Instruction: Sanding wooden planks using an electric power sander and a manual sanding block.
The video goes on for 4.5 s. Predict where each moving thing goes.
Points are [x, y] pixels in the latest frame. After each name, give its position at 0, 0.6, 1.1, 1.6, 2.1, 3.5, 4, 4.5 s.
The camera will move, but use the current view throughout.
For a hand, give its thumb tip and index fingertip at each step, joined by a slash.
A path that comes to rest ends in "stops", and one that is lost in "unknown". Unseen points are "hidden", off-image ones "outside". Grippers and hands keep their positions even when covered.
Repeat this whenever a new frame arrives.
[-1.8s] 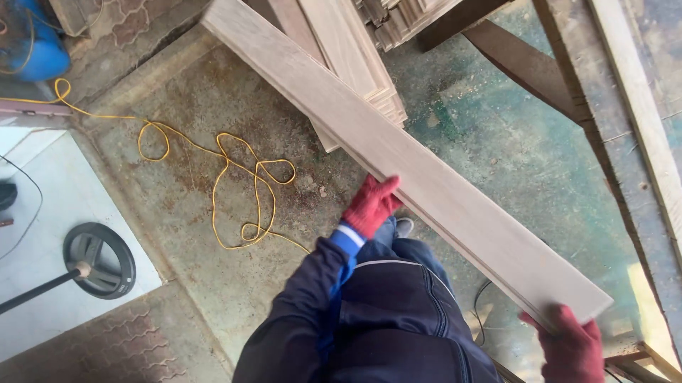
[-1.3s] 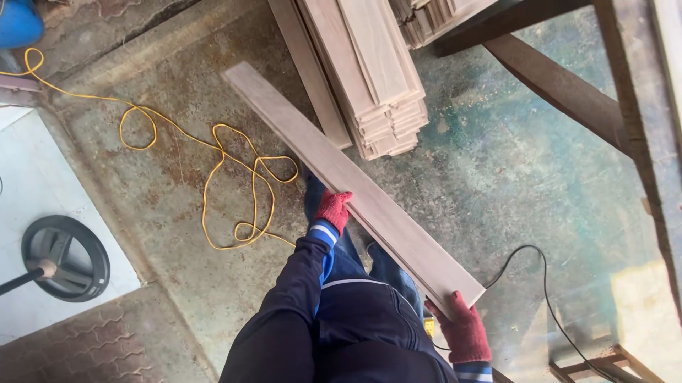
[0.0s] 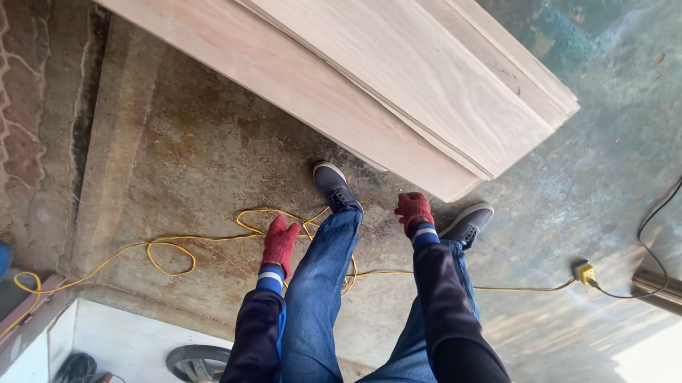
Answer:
long pale wooden plank: [275, 91] [256, 69] [256, 69] [256, 69] [256, 69] [256, 69] hidden hidden
left hand: [299, 223]/[283, 215] [379, 251]/[364, 229] [627, 255]/[617, 236] outside outside outside outside outside
right hand: [400, 195]/[403, 196] [566, 329]/[558, 321] outside outside outside unknown

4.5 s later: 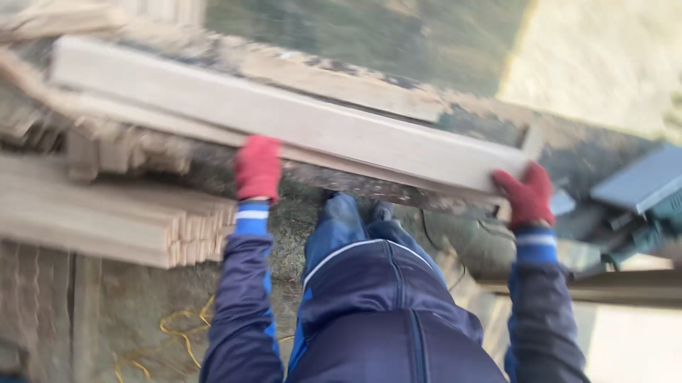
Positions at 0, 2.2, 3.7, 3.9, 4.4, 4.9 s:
teal electric power sander: [643, 207] [566, 202] [207, 98] [151, 80] [47, 45] [54, 45]
left hand: [276, 147]/[270, 149] [378, 212]/[377, 189] [227, 101]/[246, 98] [164, 79]/[191, 80] [49, 33]/[95, 42] [49, 30]/[94, 40]
right hand: [499, 175]/[517, 172] [557, 251]/[562, 233] [203, 111]/[209, 93] [137, 92]/[147, 78] [18, 52]/[36, 45] [38, 50]/[53, 44]

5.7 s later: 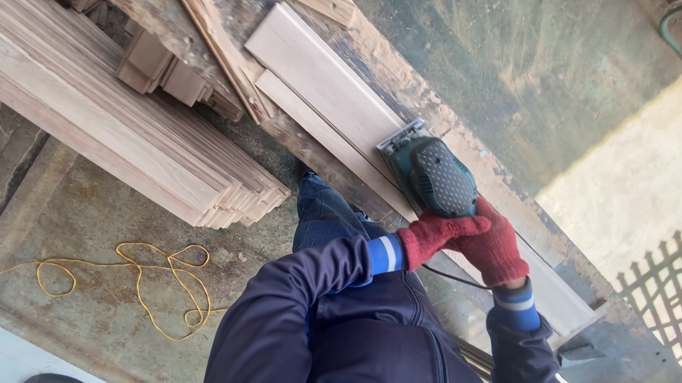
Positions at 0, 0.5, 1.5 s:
teal electric power sander: [432, 172] [480, 223] [271, 34]
left hand: [489, 217]/[473, 209] [525, 281]/[513, 268] [314, 76]/[326, 61]
right hand: [444, 224]/[457, 206] [490, 272]/[502, 263] [304, 118]/[322, 80]

